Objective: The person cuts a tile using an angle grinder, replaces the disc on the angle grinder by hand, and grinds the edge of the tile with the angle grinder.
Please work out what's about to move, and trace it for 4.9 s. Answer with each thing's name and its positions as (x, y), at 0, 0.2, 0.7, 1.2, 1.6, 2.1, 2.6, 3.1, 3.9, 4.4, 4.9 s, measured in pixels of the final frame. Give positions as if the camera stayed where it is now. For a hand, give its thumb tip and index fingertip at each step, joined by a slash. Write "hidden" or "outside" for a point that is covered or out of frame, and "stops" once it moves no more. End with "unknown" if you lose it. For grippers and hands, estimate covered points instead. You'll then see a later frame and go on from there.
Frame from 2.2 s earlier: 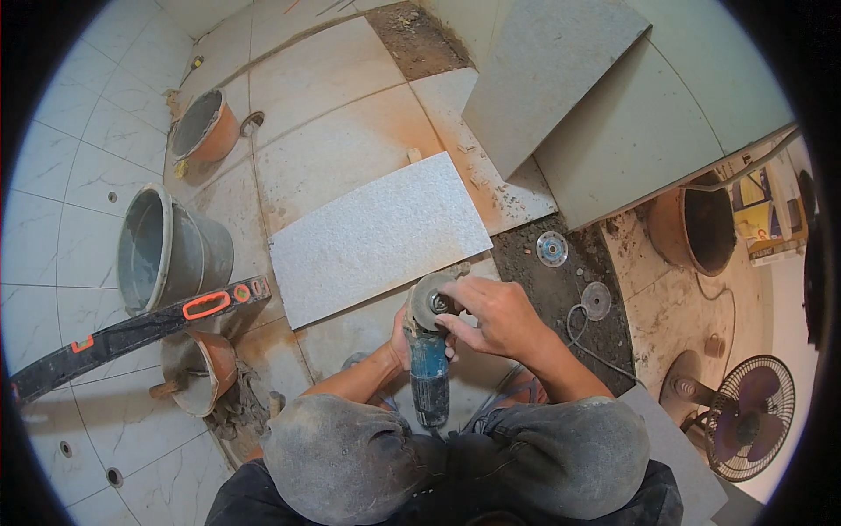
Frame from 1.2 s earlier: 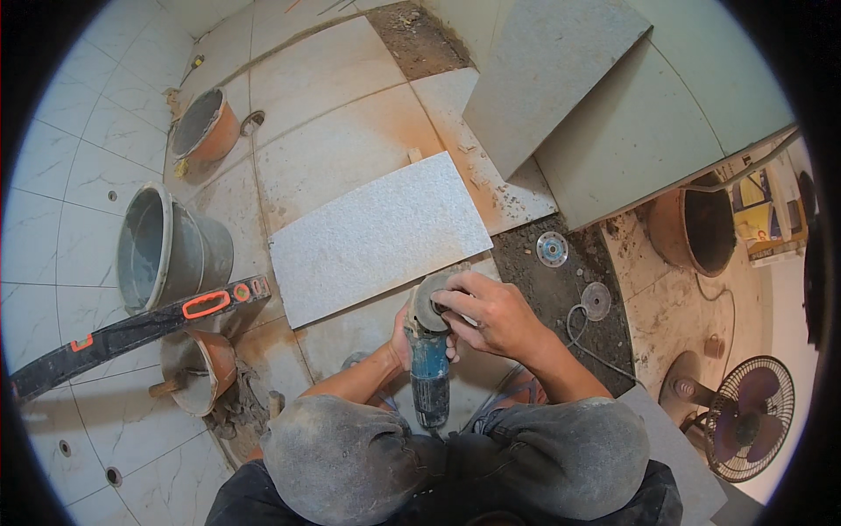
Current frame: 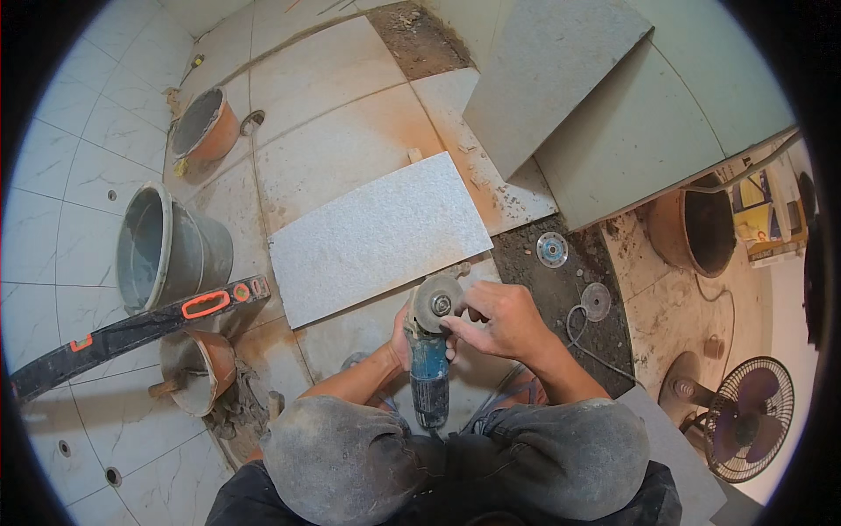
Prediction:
blue and grey angle grinder: (428, 358) (428, 358) (429, 357) (428, 356) (432, 348) (432, 340) (433, 340) (434, 342) (436, 344) (438, 342) (465, 335)
yellow-backed grinding disc: (439, 302) (438, 302) (439, 302) (438, 301) (449, 289) (460, 293) (457, 291) (457, 293) (463, 292) (460, 288) (484, 268)
left hand: (416, 287)/(459, 309) (414, 287)/(457, 311) (413, 286)/(455, 310) (412, 284)/(457, 307) (407, 287)/(454, 302) (412, 287)/(454, 301) (414, 285)/(455, 291) (414, 286)/(456, 296) (414, 289)/(459, 302) (413, 290)/(456, 293) (462, 303)/(475, 291)
right hand: (451, 325)/(457, 304) (450, 323)/(456, 305) (452, 320)/(454, 301) (450, 318)/(453, 299) (457, 300)/(466, 288) (461, 289)/(470, 302) (461, 308)/(468, 262) (469, 294)/(468, 278) (468, 291)/(472, 293) (466, 296)/(466, 255) (496, 254)/(471, 246)

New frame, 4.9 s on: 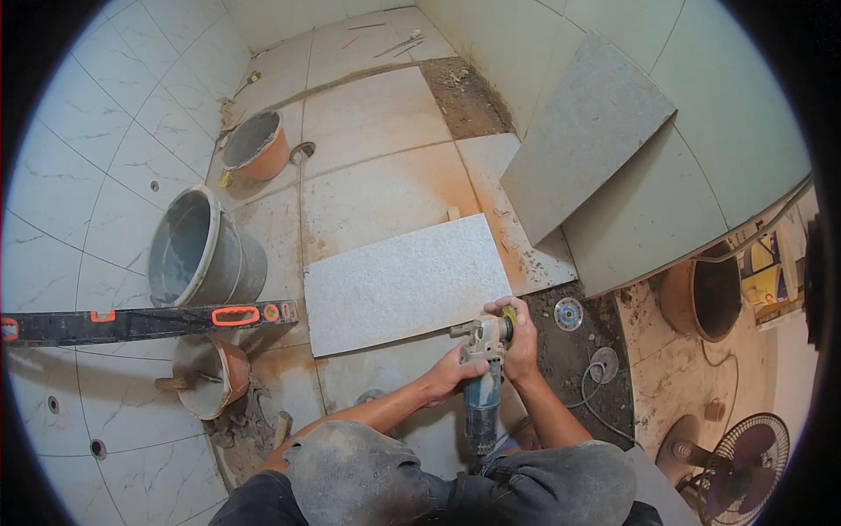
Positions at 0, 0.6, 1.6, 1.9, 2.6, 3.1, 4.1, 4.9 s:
blue and grey angle grinder: (482, 384) (518, 393) (454, 320) (432, 320) (431, 319) (415, 316) (440, 306) (572, 346)
yellow-backed grinding disc: (507, 325) (542, 336) (454, 254) (437, 263) (433, 251) (418, 252) (442, 244) (572, 297)
left hand: (484, 355)/(496, 346) (509, 429)/(521, 403) (451, 339)/(451, 314) (404, 311)/(436, 306) (401, 311)/(431, 299) (387, 304)/(418, 295) (410, 293)/(433, 285) (496, 320)/(505, 286)
right hand: (520, 313)/(498, 304) (562, 312)/(528, 314) (455, 372)/(458, 336) (434, 372)/(444, 327) (430, 374)/(443, 320) (413, 370)/(433, 322) (433, 364)/(450, 316) (553, 366)/(569, 350)

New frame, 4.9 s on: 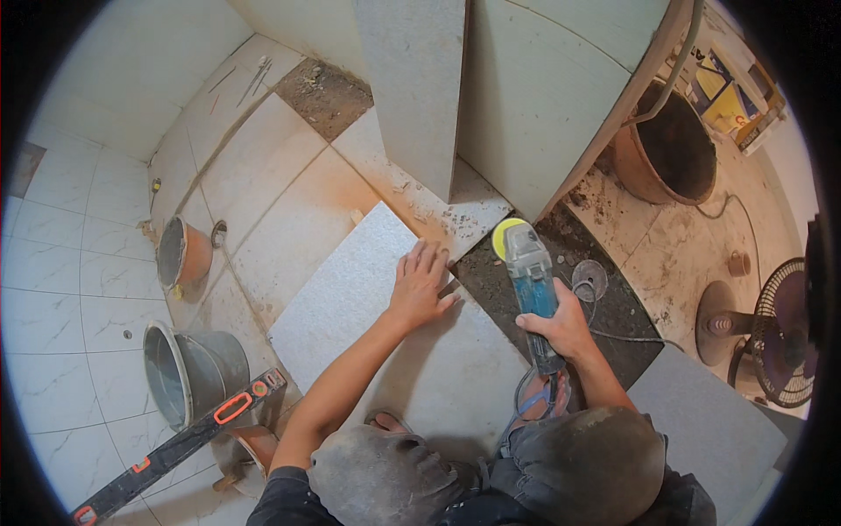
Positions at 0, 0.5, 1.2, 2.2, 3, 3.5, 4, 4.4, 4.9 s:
blue and grey angle grinder: (534, 289) (555, 294) (509, 286) (522, 243) (526, 191) (519, 169) (475, 138) (381, 183) (358, 308)
yellow-backed grinding disc: (509, 238) (526, 241) (464, 245) (476, 209) (445, 152) (433, 130) (367, 112) (276, 184) (259, 325)
light grey tile with terracotta back: (352, 296) (307, 284) (179, 390) (200, 237) (180, 253) (189, 272) (206, 276) (228, 297) (246, 333)
left hand: (452, 294)/(442, 257) (401, 296)/(391, 269) (179, 406)/(182, 399) (156, 292)/(153, 284) (146, 314)/(146, 307) (174, 310)/(175, 306) (194, 319)/(192, 310) (234, 341)/(223, 330) (274, 365)/(257, 349)
right hand: (519, 322)/(535, 292) (547, 328)/(553, 283) (508, 321)/(504, 269) (524, 279)/(524, 233) (522, 233)/(507, 177) (522, 220)/(497, 153) (482, 201)/(447, 132) (398, 239)/(367, 172) (392, 389)/(360, 279)

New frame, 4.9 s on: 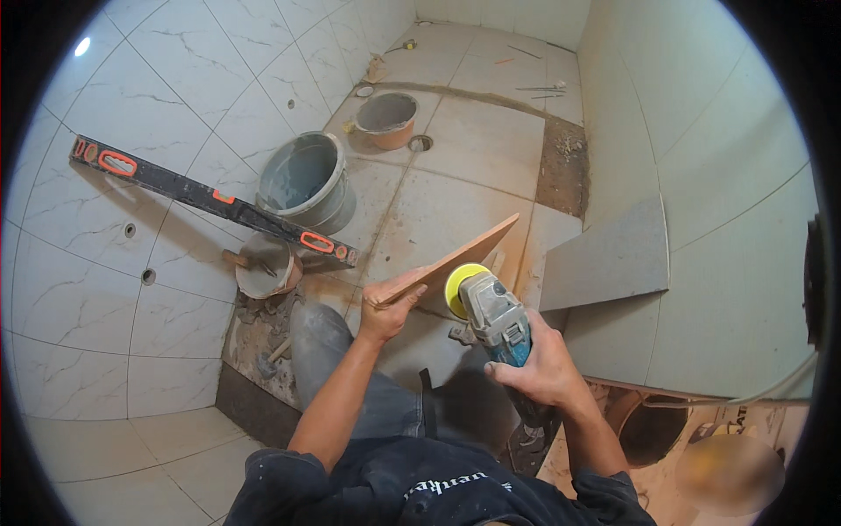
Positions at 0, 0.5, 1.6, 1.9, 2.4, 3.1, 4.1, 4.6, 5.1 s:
blue and grey angle grinder: (506, 334) (465, 370) (488, 358) (521, 340) (495, 341) (471, 355) (492, 337) (471, 357) (499, 336)
yellow-backed grinding disc: (465, 288) (431, 318) (460, 311) (493, 285) (461, 293) (432, 304) (454, 290) (432, 307) (463, 289)
light grey tile with terracotta back: (440, 270) (474, 272) (467, 266) (467, 265) (457, 280) (473, 268) (483, 263) (474, 270) (489, 260)
left hand: (422, 288)/(422, 271) (441, 309)/(445, 281) (429, 295)/(439, 271) (429, 300)/(442, 272) (433, 303)/(443, 280) (429, 304)/(439, 290) (430, 305)/(442, 280) stops
right hand: (491, 367)/(512, 323) (442, 403)/(480, 364) (465, 382)/(503, 344) (492, 364)/(528, 324) (467, 366)/(504, 325) (448, 379)/(486, 340) (467, 365)/(505, 325) (449, 382)/(490, 343) (472, 360)/(512, 320)

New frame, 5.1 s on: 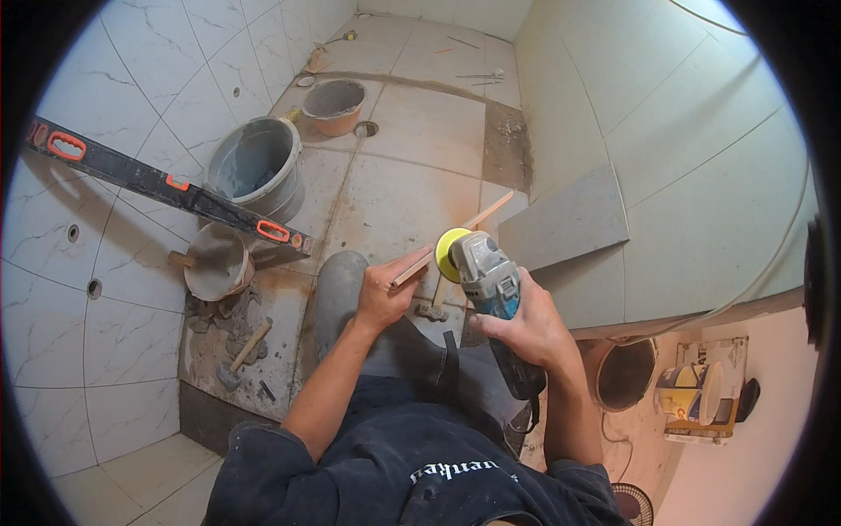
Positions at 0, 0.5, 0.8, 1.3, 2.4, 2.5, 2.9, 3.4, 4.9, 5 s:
blue and grey angle grinder: (495, 293) (482, 307) (468, 319) (466, 323) (527, 264) (523, 267) (511, 277) (526, 265) (537, 258) (537, 258)
yellow-backed grinding disc: (455, 252) (438, 265) (422, 276) (418, 279) (491, 220) (487, 223) (473, 233) (491, 219) (504, 212) (505, 211)
light grey tile with terracotta back: (469, 226) (456, 235) (456, 237) (454, 238) (449, 244) (447, 244) (445, 245) (449, 242) hidden (455, 242)
right hand: (477, 319)/(502, 278) (463, 338)/(491, 299) (453, 349)/(481, 306) (450, 353)/(479, 313) (510, 277)/(525, 253) (505, 281)/(524, 255) (493, 297)/(512, 267) (507, 278)/(524, 253) (518, 269)/(529, 252) (519, 269)/(530, 252)

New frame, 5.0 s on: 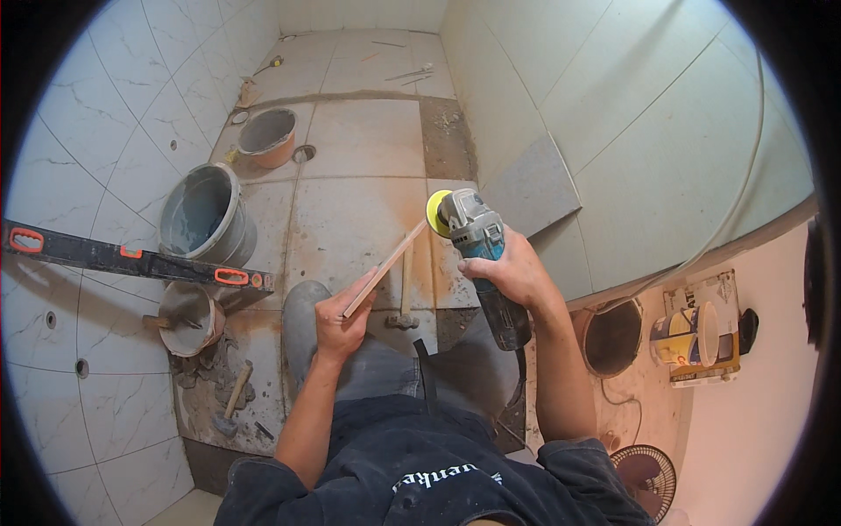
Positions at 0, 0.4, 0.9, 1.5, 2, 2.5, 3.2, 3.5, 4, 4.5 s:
blue and grey angle grinder: (484, 250) (483, 249) (457, 285) (484, 252) (474, 265) (480, 259) (475, 268) (469, 273) (480, 260) (488, 251)
yellow-backed grinding disc: (440, 210) (440, 210) (412, 246) (440, 214) (428, 227) (435, 221) (427, 230) (423, 237) (433, 224) (441, 216)
right hand: (465, 267)/(476, 245) (464, 266)/(474, 245) (442, 307)/(462, 272) (466, 266)/(478, 245) (456, 284)/(468, 256) (463, 277)/(472, 249) (458, 288)/(469, 258) (453, 298)/(468, 261) (464, 279)/(473, 252) (472, 269)/(481, 245)

